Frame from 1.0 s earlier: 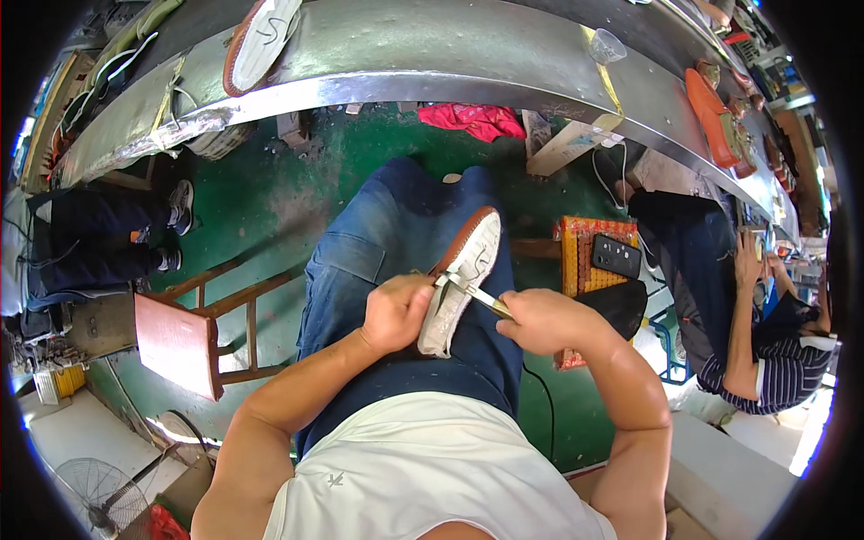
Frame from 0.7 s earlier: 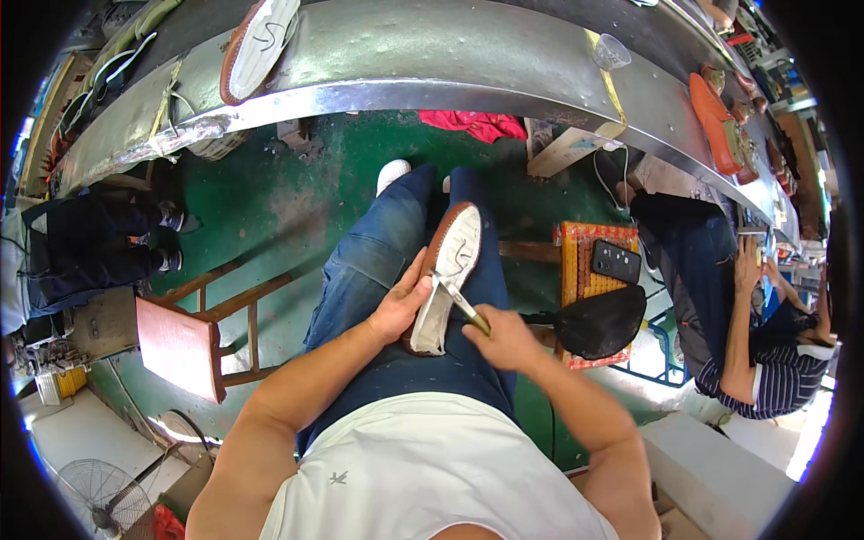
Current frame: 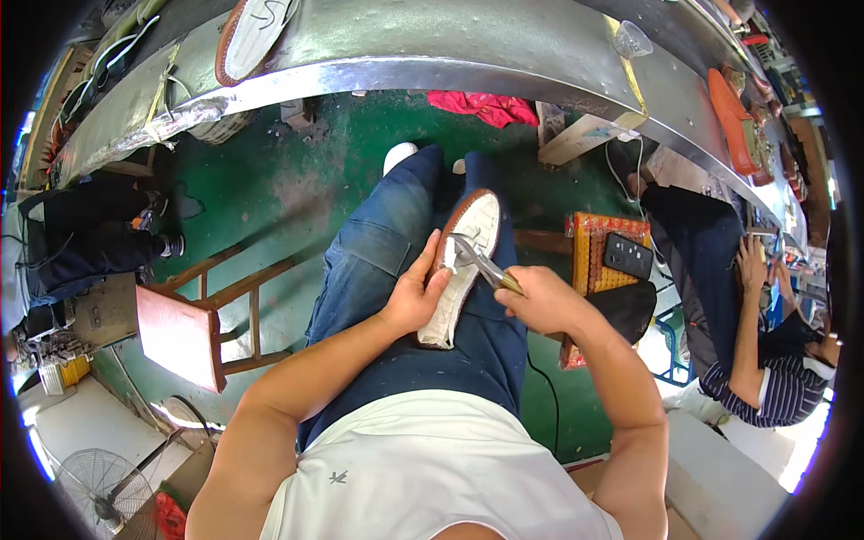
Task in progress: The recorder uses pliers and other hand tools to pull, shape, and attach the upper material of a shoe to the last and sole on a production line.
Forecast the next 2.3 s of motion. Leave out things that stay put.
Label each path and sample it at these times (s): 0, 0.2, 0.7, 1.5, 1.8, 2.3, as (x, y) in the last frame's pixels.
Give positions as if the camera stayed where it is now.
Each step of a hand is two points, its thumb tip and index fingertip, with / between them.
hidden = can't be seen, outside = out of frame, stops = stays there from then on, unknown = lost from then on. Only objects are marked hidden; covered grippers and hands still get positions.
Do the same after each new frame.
metal lasting pliers: (489, 269) (474, 279) (495, 289) (476, 280) (460, 315) (487, 300)
left hand: (448, 275)/(434, 233) (444, 272)/(438, 228) (447, 276)/(463, 243) (446, 303)/(426, 250) (443, 320)/(429, 255) (440, 323)/(430, 255)
right hand: (495, 297)/(506, 298) (466, 304)/(473, 308) (505, 316)/(489, 318) (483, 302)/(499, 302) (475, 328)/(484, 316) (493, 327)/(493, 328)

